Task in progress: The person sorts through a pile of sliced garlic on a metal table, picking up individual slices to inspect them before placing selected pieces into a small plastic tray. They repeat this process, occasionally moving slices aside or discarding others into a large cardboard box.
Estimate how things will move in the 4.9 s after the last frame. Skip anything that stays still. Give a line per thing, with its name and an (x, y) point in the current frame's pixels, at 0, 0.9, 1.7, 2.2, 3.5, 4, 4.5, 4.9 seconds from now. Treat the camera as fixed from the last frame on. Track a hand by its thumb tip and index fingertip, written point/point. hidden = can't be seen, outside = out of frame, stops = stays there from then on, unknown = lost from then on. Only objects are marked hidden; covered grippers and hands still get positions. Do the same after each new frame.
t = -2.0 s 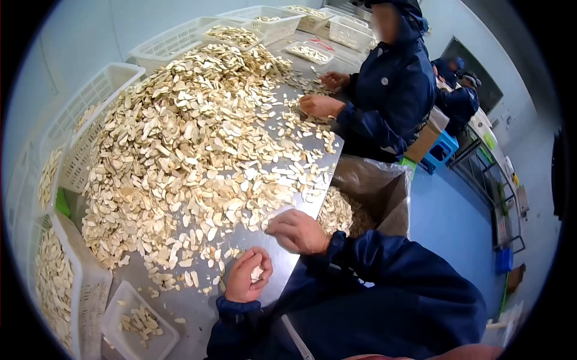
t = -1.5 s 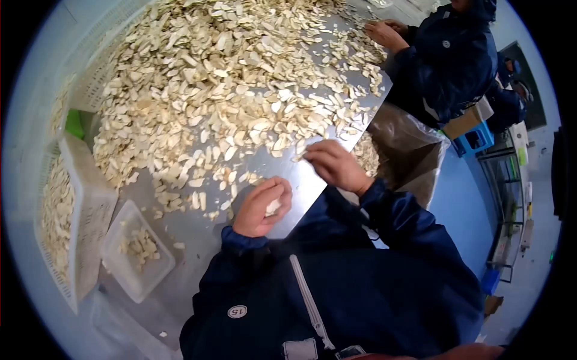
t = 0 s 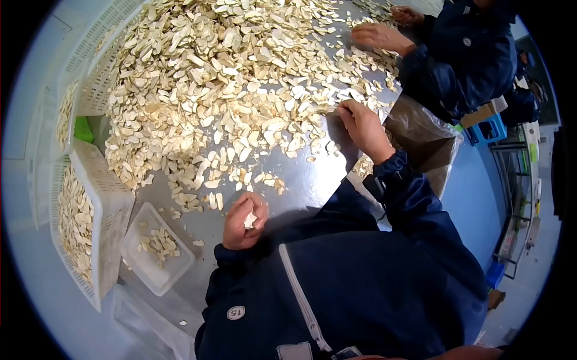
handful of garlic slices: (250, 220) (273, 201) (272, 207) (271, 209) (269, 207) (269, 201) (269, 203) (264, 203)
left hand: (250, 199)/(257, 205) (268, 181)/(284, 184) (277, 188)/(284, 190) (276, 191)/(284, 192) (273, 188)/(280, 191) (260, 179)/(278, 186) (272, 186)/(280, 188) (263, 181)/(271, 184)
right hand: (339, 112)/(339, 110) (321, 163)/(319, 159) (288, 138)/(279, 124) (290, 132)/(282, 118) (278, 142)/(274, 130) (294, 172)/(289, 163) (244, 115)/(243, 109) (266, 119)/(264, 118)

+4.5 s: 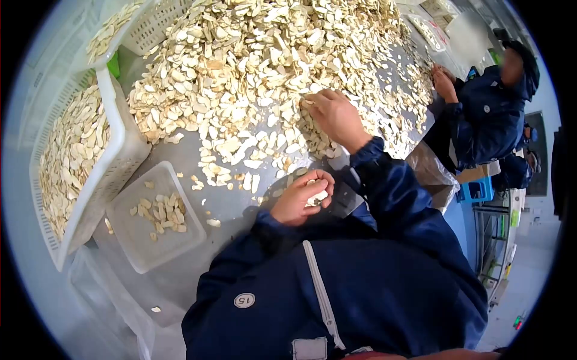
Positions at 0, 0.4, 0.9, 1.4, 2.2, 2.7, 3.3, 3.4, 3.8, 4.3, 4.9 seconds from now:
handful of garlic slices: (316, 195) (312, 195) (313, 192) (314, 192) (314, 190) (313, 184) (314, 191) stops
cream garlic slice: hidden (324, 120) (329, 165) hidden hidden hidden hidden hidden hidden hidden hidden
thin garlic slice: hidden hidden hidden hidden hidden (326, 174) (336, 163) (340, 161) hidden hidden hidden
left hand: (325, 180)/(330, 183) (317, 173)/(324, 178) (316, 172)/(321, 160) (318, 175)/(319, 170) (319, 176)/(321, 174) (324, 180)/(326, 171) (313, 169)/(324, 168) (314, 170)/(325, 170) (320, 178)/(328, 176) (326, 184)/(331, 179) (317, 172)/(327, 176)
right hand: (313, 108)/(312, 103) (330, 120)/(324, 118) (338, 162)/(327, 157) (336, 177)/(331, 166) (336, 183)/(325, 168) (346, 164)/(339, 151) (342, 168)/(340, 164) (348, 166)/(346, 159) (360, 159)/(356, 150) (386, 142)/(383, 134) (374, 148)/(373, 135)

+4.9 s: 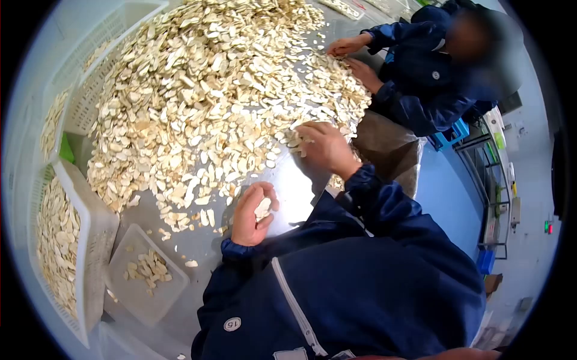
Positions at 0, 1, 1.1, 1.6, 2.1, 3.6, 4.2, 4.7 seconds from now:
right hand: (307, 142)/(302, 130) (349, 139)/(341, 129) (338, 132)/(331, 123) (278, 111)/(277, 107) (309, 122)/(308, 117) (336, 118)/(335, 124) (335, 142)/(330, 132) (256, 160)/(244, 139)

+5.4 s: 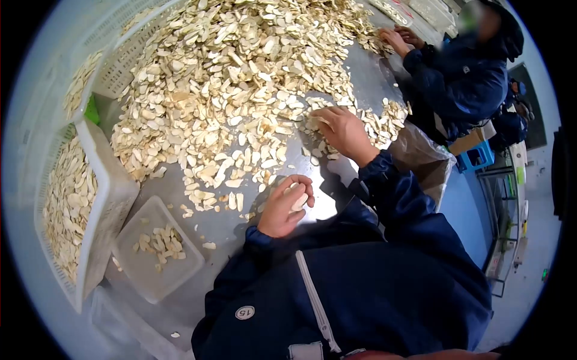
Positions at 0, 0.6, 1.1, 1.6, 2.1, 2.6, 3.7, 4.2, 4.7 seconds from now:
right hand: (322, 124)/(316, 115) (283, 129)/(275, 117) (330, 141)/(320, 133) (300, 140)/(291, 132) (308, 141)/(305, 132) (289, 137)/(281, 131) (291, 152)/(283, 148) (288, 162)/(287, 155) (319, 145)/(316, 142)

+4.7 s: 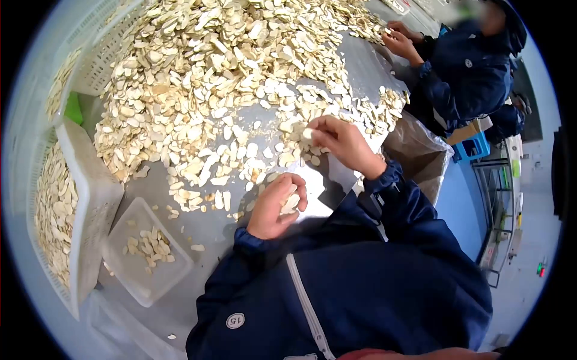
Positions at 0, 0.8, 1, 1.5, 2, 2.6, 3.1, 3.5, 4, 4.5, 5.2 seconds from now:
handful of garlic slices: (290, 202) (292, 201) (288, 201) (286, 202) (289, 204) (290, 205) (290, 205) (290, 205) (298, 221) (296, 233) (293, 225)
oval garlic slice: (308, 134) (296, 181) hidden hidden hidden hidden hidden hidden hidden hidden hidden
left hand: (288, 178)/(301, 184) (284, 176)/(304, 184) (272, 173)/(294, 189) (279, 176)/(293, 187) (287, 182)/(298, 189) (289, 184)/(296, 192) (290, 184)/(297, 191) (291, 186)/(300, 193) (305, 202)/(313, 212) (307, 215)/(312, 227) (299, 203)/(299, 215)
right hand: (311, 138)/(309, 134) (313, 139)/(310, 127) (312, 140)/(312, 130) (342, 129)/(340, 119) (324, 144)/(323, 137) (310, 146)/(311, 134) (319, 144)/(320, 135) (332, 144)/(324, 134) (281, 175)/(271, 161) (241, 171)/(219, 166) (261, 168)/(255, 160)

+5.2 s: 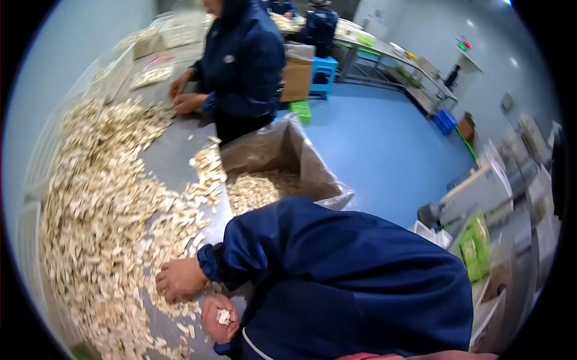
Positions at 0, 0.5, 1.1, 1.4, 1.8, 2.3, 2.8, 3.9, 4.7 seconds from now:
handful of garlic slices: (224, 317) (222, 316) (205, 331) (208, 334) (208, 331) (215, 327) (216, 332) (207, 331) (207, 330)
left hand: (210, 304)/(220, 308) (229, 308)/(225, 305) (190, 329)/(192, 322) (192, 331)/(197, 326) (193, 325)/(199, 321) (198, 321)/(208, 317) (199, 322)/(212, 322) (194, 322)/(202, 321) (193, 322)/(200, 321)
right hand: (182, 302)/(175, 301) (187, 272)/(178, 271) (168, 302)/(154, 304) (176, 288)/(167, 288) (178, 278)/(176, 277) (210, 290)/(205, 289) (189, 317)/(177, 325) (168, 285)/(161, 282) (171, 286)/(163, 284)

